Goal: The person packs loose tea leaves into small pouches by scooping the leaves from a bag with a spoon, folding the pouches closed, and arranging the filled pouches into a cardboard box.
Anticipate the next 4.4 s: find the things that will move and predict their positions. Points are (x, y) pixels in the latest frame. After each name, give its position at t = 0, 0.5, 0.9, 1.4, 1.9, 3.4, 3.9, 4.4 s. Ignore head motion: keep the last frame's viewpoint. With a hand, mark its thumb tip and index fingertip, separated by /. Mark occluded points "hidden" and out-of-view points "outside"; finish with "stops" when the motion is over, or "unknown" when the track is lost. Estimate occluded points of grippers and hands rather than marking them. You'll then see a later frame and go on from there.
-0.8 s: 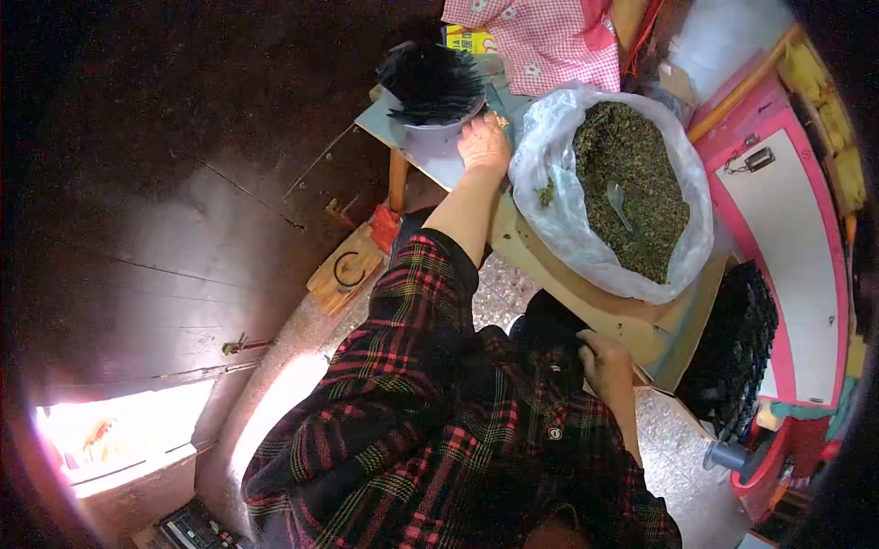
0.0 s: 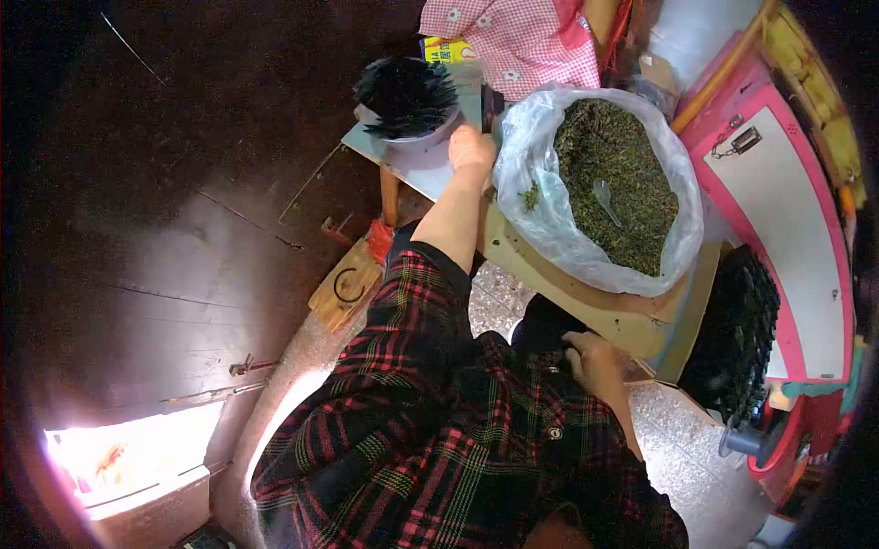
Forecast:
small black tea pouch with orange print: (490, 107) (601, 111) (649, 179) (641, 196) (632, 210) (584, 162) (575, 150) (572, 146)
left hand: (483, 137)/(472, 132) (552, 149)/(543, 145) (585, 195)/(583, 189) (582, 194)/(579, 188) (582, 208)/(587, 194) (590, 196)/(580, 145) (586, 186)/(569, 139) (583, 180)/(568, 132)
right hand: (571, 353)/(569, 339) (595, 323)/(593, 304) (687, 228)/(709, 189) (670, 216)/(681, 190) (637, 239)/(638, 218) (636, 225)/(641, 211) (615, 217)/(615, 212) (629, 183)/(630, 177)

